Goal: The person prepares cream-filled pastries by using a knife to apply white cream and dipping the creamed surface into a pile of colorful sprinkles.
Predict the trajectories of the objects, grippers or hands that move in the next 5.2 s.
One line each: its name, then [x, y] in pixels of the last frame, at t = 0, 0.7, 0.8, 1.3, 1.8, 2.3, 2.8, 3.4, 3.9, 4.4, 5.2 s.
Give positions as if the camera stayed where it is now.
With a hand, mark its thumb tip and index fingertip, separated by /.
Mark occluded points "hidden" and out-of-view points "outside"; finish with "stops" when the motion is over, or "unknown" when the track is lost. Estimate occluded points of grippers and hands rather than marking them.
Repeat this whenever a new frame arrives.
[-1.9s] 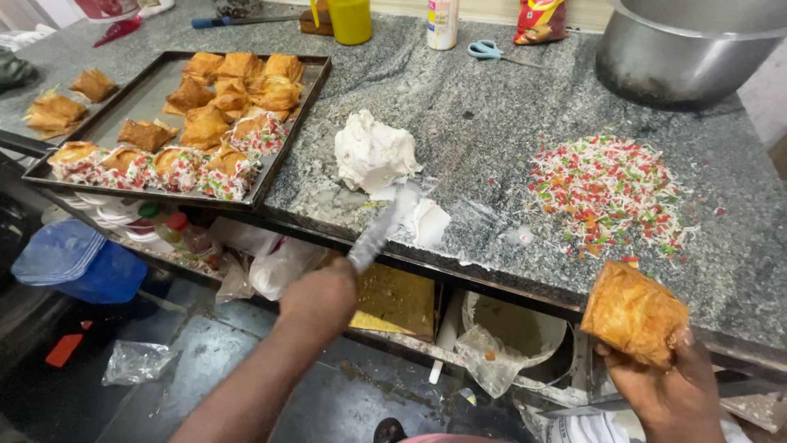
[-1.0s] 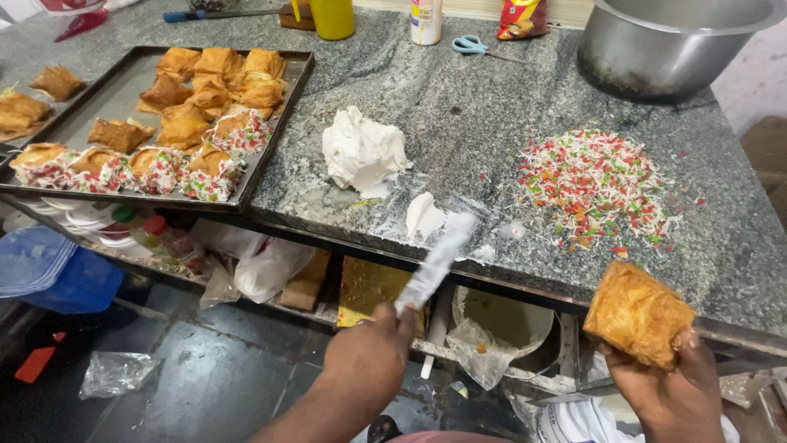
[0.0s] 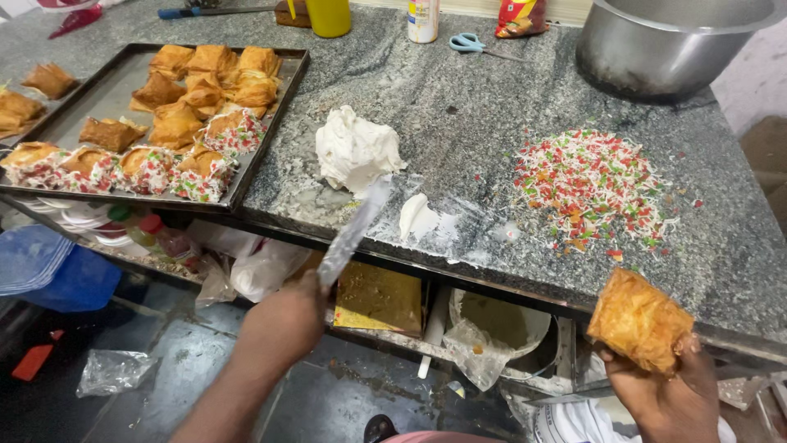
long palette knife with dark handle: [337, 256] [405, 288] [380, 262] [406, 288] [430, 289] [386, 277] [345, 271] [421, 319] [450, 308] [345, 258] [397, 282]
square golden puff pastry: [639, 320] [655, 317] [652, 320] [627, 320] [621, 318] [620, 315] [634, 320] [641, 317] [632, 311] [625, 315] [630, 318]
left hand: [318, 286]/[309, 282] [384, 352]/[392, 319] [371, 321]/[370, 283] [377, 351]/[381, 321] [392, 330]/[382, 320] [348, 329]/[366, 281] [328, 309]/[327, 285] [397, 346]/[411, 341] [376, 378]/[410, 327] [323, 293]/[318, 275] [357, 337]/[374, 293]
right hand: [698, 341]/[655, 295] [717, 343]/[670, 294] [712, 343]/[663, 294] [686, 340]/[644, 298] [675, 340]/[635, 299] [674, 331]/[637, 298] [691, 337]/[647, 292] [700, 339]/[656, 293] [691, 333]/[645, 288] [679, 329]/[639, 288] [690, 335]/[642, 289]

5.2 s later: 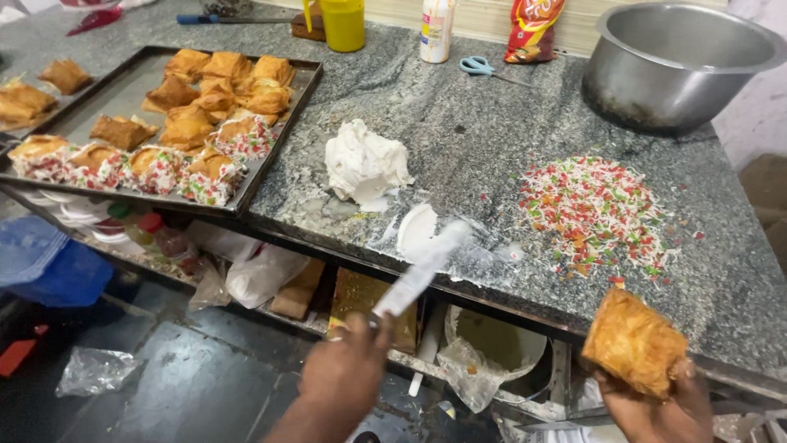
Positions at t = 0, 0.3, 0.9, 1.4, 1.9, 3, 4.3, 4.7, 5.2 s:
long palette knife with dark handle: [401, 295] [401, 301] [402, 315] [493, 347] [468, 367] [496, 401] [459, 341] [448, 342] [435, 326]
square golden puff pastry: [633, 342] [639, 345] [641, 341] [600, 329] [602, 341] [611, 310] [610, 306] [603, 287] [571, 276]
left hand: [359, 349]/[378, 305] [376, 358]/[385, 335] [372, 357]/[367, 347] [446, 406]/[449, 396] [418, 402]/[427, 375] [439, 428]/[437, 420] [409, 401]/[414, 378] [399, 397]/[410, 370] [390, 372]/[399, 365]
right hand: [693, 362]/[645, 313] [696, 365]/[647, 315] [701, 360]/[653, 316] [650, 324]/[606, 305] [649, 332]/[602, 317] [656, 327]/[658, 295] [663, 310]/[637, 279] [618, 312]/[599, 269] [584, 306]/[611, 269]

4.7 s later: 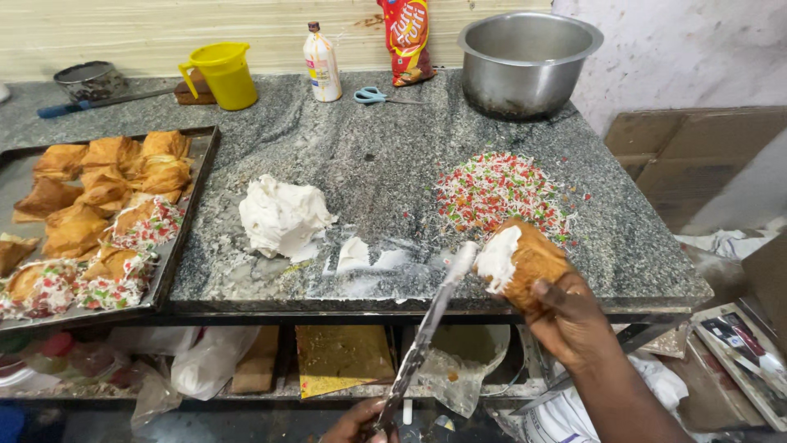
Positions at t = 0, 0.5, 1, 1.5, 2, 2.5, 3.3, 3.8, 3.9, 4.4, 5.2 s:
long palette knife with dark handle: [414, 357] [400, 345] [385, 344] [368, 310] [374, 287] [394, 285] [378, 293] [384, 286] [390, 286] [426, 282] [309, 323]
square golden puff pastry: [523, 263] [496, 262] [550, 213] [477, 176] [500, 131] [525, 143] [490, 179] [539, 139] [542, 142] [525, 170] [516, 198]
left hand: [383, 430]/[386, 398] [369, 407]/[377, 396] [367, 394]/[376, 389] [366, 371]/[377, 372] [388, 361]/[378, 337] [389, 343]/[394, 331] [372, 363]/[367, 339] [388, 349]/[392, 332] [391, 346]/[396, 330] [410, 341]/[422, 331] [283, 387]/[271, 361]
right hand: [539, 282]/[517, 248] [513, 285]/[527, 245] [545, 232]/[575, 193] [482, 193]/[469, 152] [503, 148]/[502, 124] [531, 155]/[552, 115] [483, 206]/[482, 159] [559, 143]/[556, 113] [561, 151]/[553, 122] [551, 175]/[536, 160] [553, 198]/[514, 197]

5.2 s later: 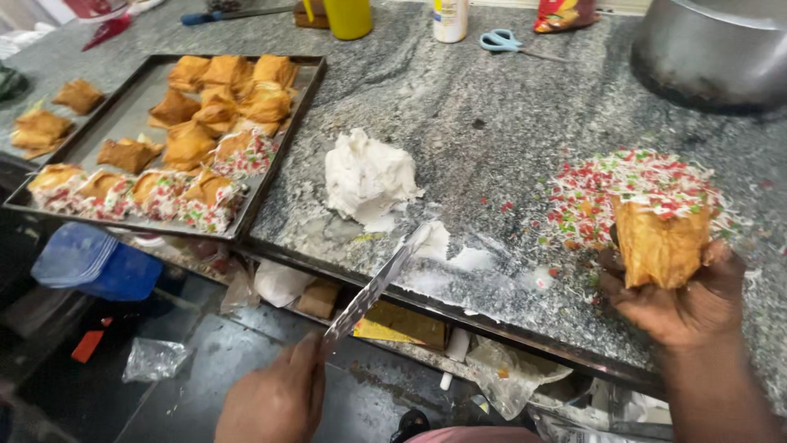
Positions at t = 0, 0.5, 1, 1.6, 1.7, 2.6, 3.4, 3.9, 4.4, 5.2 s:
long palette knife with dark handle: [360, 305] [394, 325] [523, 318] [469, 340] [486, 336] [510, 341] [496, 325] [506, 314] [502, 364] [435, 315]
square golden puff pastry: [660, 237] [667, 241] [617, 275] [631, 277] [620, 279] [622, 265] [622, 270] [614, 270] [639, 247] [672, 141]
left hand: [320, 363]/[315, 332] [359, 366]/[361, 345] [474, 365]/[469, 340] [411, 359]/[398, 344] [421, 344]/[409, 327] [447, 362]/[438, 363] [447, 367]/[446, 365] [454, 369]/[451, 364] [437, 372]/[431, 366] [408, 359]/[405, 341]
right hand: [724, 256]/[656, 234] [724, 250]/[661, 221] [671, 268]/[600, 250] [703, 274]/[612, 252] [687, 276]/[598, 253] [672, 268]/[625, 240] [681, 276]/[628, 234] [670, 274]/[620, 241] [685, 260]/[650, 235] [653, 184]/[699, 106]

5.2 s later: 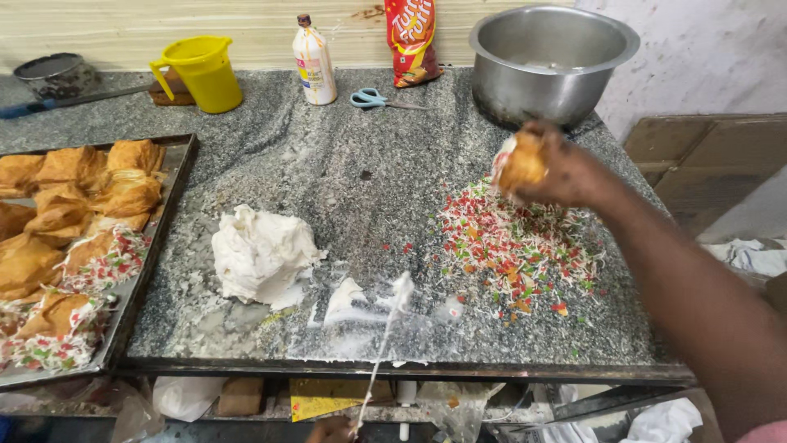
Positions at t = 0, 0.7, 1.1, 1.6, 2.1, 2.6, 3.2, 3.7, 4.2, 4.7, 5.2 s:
long palette knife with dark handle: [376, 367] [385, 352] [362, 274] [393, 258] [406, 266] [280, 392] [371, 368] [454, 353] [428, 351] [459, 357] [422, 379]
square golden puff pastry: [520, 164] [538, 167] [513, 230] [492, 298] [518, 288] [564, 238] [549, 262] [546, 303] [533, 305] [517, 320] [533, 323]
left hand: [361, 424]/[353, 406] [367, 406]/[346, 377] [445, 354]/[385, 316] [482, 313]/[408, 271] [412, 325]/[406, 299] outside/[242, 433] [338, 407]/[329, 417] [416, 409]/[407, 389] [395, 415]/[390, 404] [419, 411]/[411, 389] [367, 425]/[359, 408]
right hand: [518, 201]/[530, 133] [551, 171]/[547, 135] [523, 244]/[518, 212] [548, 309]/[540, 220] [542, 297]/[527, 227] [589, 242]/[593, 200] [581, 255]/[563, 224] [583, 274]/[517, 264] [574, 281]/[509, 245] [556, 291]/[477, 283] [568, 292]/[487, 266]

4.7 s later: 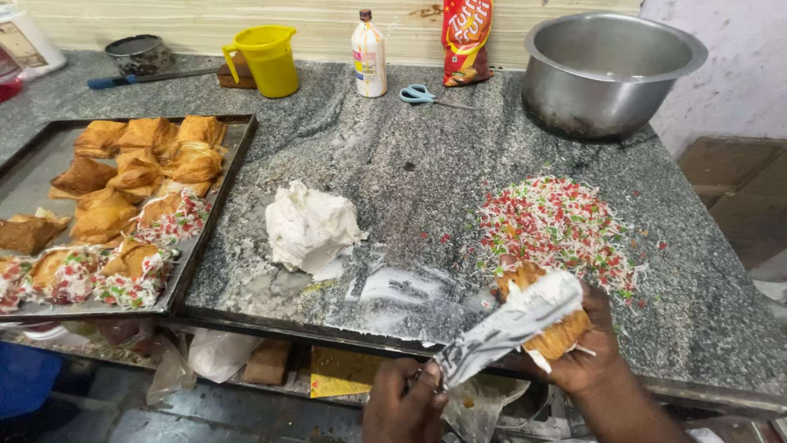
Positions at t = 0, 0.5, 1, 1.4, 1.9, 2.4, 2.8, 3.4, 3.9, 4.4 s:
long palette knife with dark handle: [482, 345] [444, 360] [455, 377] [433, 343] [468, 379] [376, 339] [365, 346] [380, 320] [462, 207] [501, 218]
square golden puff pastry: [545, 313] [560, 318] [554, 313] [563, 326] [572, 315] [635, 202] [580, 184] [575, 177] [548, 237] [554, 273]
left hand: [437, 389]/[432, 367] [386, 397]/[383, 376] [401, 413]/[396, 396] [376, 374]/[377, 350] [409, 408]/[410, 384] [356, 404]/[355, 387] [341, 386]/[349, 402] [366, 348]/[354, 345] [539, 254]/[448, 225] [542, 263]/[478, 220]
right hand: [588, 288]/[508, 274] [600, 289]/[519, 260] [593, 292]/[527, 254] [601, 306]/[530, 256] [614, 297]/[538, 251] [651, 198]/[702, 143] [569, 194]/[595, 122] [567, 194]/[591, 121] [579, 241]/[591, 211] [575, 274]/[562, 250]

